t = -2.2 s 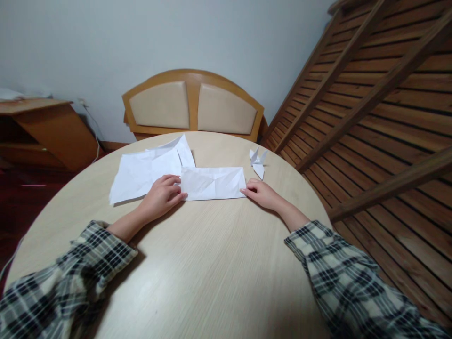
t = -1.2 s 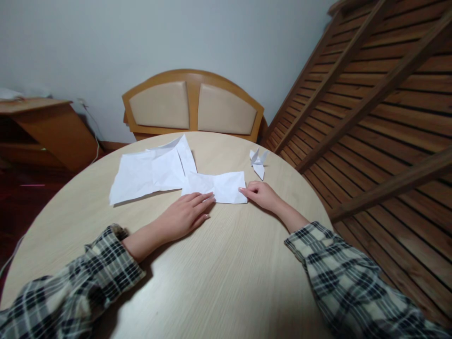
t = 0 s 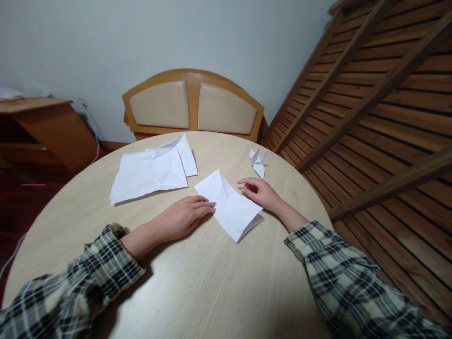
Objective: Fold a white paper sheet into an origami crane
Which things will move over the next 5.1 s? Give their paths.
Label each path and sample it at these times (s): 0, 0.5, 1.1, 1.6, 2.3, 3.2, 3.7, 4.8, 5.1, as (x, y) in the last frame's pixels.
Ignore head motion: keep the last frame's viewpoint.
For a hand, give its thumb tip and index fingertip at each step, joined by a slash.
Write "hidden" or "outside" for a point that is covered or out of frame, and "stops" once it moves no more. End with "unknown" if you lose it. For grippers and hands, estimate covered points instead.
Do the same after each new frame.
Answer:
folded white paper sheet: (227, 204) (226, 211) (225, 208) (222, 204) (216, 201) (209, 197) (209, 203) (215, 207) (216, 208)
left hand: (208, 216)/(218, 212) (205, 213)/(212, 209) (204, 212)/(209, 210) (209, 222)/(209, 207) (210, 214)/(203, 214) (208, 214)/(199, 217) (219, 229)/(207, 227) (212, 224)/(216, 203) (213, 228)/(216, 204)
right hand: (242, 189)/(236, 184) (240, 202)/(232, 199) (239, 205)/(234, 205) (239, 201)/(233, 202) (239, 195)/(231, 193) (235, 215)/(230, 214) (235, 206)/(236, 211) (234, 202)/(242, 211) (232, 201)/(238, 208)

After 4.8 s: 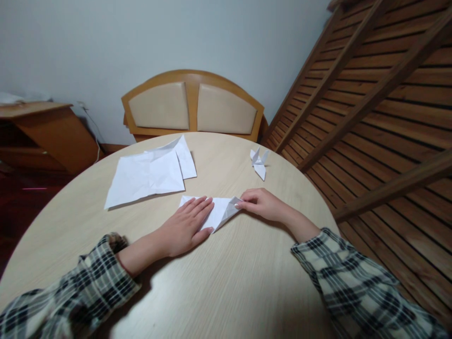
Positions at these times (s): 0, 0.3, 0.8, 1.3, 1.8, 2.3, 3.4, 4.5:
right hand: (233, 205)/(242, 214) (232, 204)/(238, 211) (228, 202)/(232, 207) (226, 202)/(228, 204) (223, 203)/(226, 203) (224, 202)/(226, 202) (223, 204)/(224, 201) (230, 199)/(232, 200)

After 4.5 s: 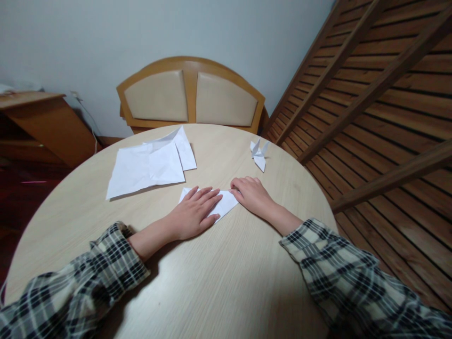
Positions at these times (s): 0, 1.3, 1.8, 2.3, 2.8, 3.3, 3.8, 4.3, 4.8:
folded white paper sheet: (219, 203) (219, 202) (220, 203) (222, 201) (221, 200) (217, 188) (205, 175) (210, 184) (213, 186)
left hand: (219, 216)/(223, 197) (218, 216)/(222, 196) (218, 217)/(222, 198) (217, 217)/(223, 202) (225, 223)/(219, 205) (206, 199)/(213, 195) (195, 181)/(195, 190) (199, 183)/(201, 185) (206, 187)/(208, 188)
right hand: (231, 190)/(232, 190) (247, 181)/(248, 187) (240, 184)/(249, 192) (235, 184)/(247, 190) (233, 186)/(246, 187) (243, 173)/(242, 184) (232, 188)/(230, 177) (230, 185)/(232, 187) (233, 184)/(236, 186)

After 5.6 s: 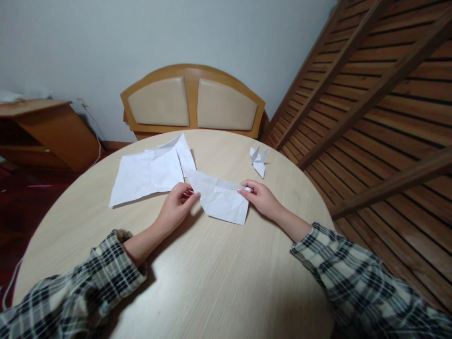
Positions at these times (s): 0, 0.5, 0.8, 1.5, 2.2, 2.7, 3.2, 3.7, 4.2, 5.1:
folded white paper sheet: (218, 197) (221, 206) stops
left hand: (198, 193)/(197, 194) (205, 205)/(212, 191) (209, 214)/(212, 209) (209, 214)/(219, 206) (209, 215)/(218, 206) (211, 218)/(218, 206) (211, 219)/(219, 208) (215, 223)/(218, 209) (215, 217)/(214, 210) (214, 221)/(219, 204)
right hand: (237, 191)/(238, 192) (236, 195)/(237, 198) (236, 196)/(238, 198) (247, 196)/(237, 194) (244, 207)/(239, 207) (244, 210)/(239, 207) (244, 209)/(238, 208) (240, 203)/(241, 207) (236, 198)/(242, 203) (235, 200)/(239, 201)

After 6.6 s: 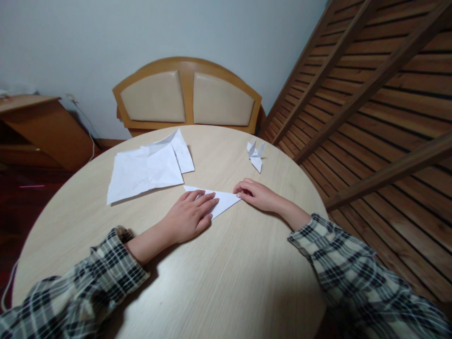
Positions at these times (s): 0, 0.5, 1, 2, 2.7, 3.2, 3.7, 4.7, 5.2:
folded white paper sheet: (220, 201) (218, 201) (219, 201) (219, 201) (214, 186) (214, 187) (221, 198) stops
left hand: (212, 216)/(219, 201) (212, 213)/(216, 200) (212, 214)/(218, 203) (214, 214)/(219, 194) (207, 196)/(207, 197) (204, 192)/(206, 196) (209, 199)/(211, 203) (208, 195)/(205, 203) (211, 188)/(208, 190)
right hand: (238, 195)/(234, 195) (240, 194)/(235, 196) (235, 196)/(233, 194) (225, 196)/(232, 200) (228, 190)/(232, 195) (232, 186)/(230, 197) (232, 190)/(227, 196) (223, 197)/(218, 192) (223, 201)/(217, 191)

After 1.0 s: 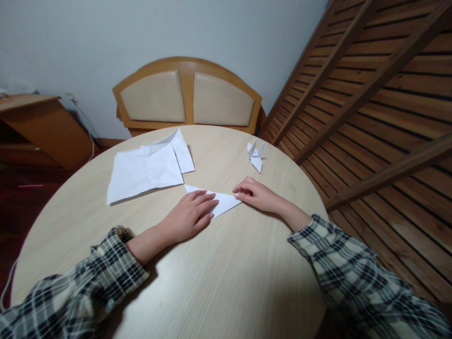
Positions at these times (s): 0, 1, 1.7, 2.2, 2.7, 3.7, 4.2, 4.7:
folded white paper sheet: (220, 202) (220, 201) (214, 186) (214, 187) (221, 199) (220, 197) (221, 196) (221, 187)
left hand: (212, 215)/(219, 203) (214, 215)/(219, 195) (207, 196)/(207, 197) (204, 192)/(206, 196) (209, 199)/(212, 203) (208, 195)/(205, 203) (211, 188)/(209, 190) (212, 184)/(200, 167)
right hand: (236, 196)/(233, 194) (226, 196)/(232, 200) (228, 190)/(232, 195) (232, 186)/(231, 197) (233, 190)/(227, 196) (224, 197)/(218, 192) (223, 201)/(218, 191) (220, 191)/(216, 183)

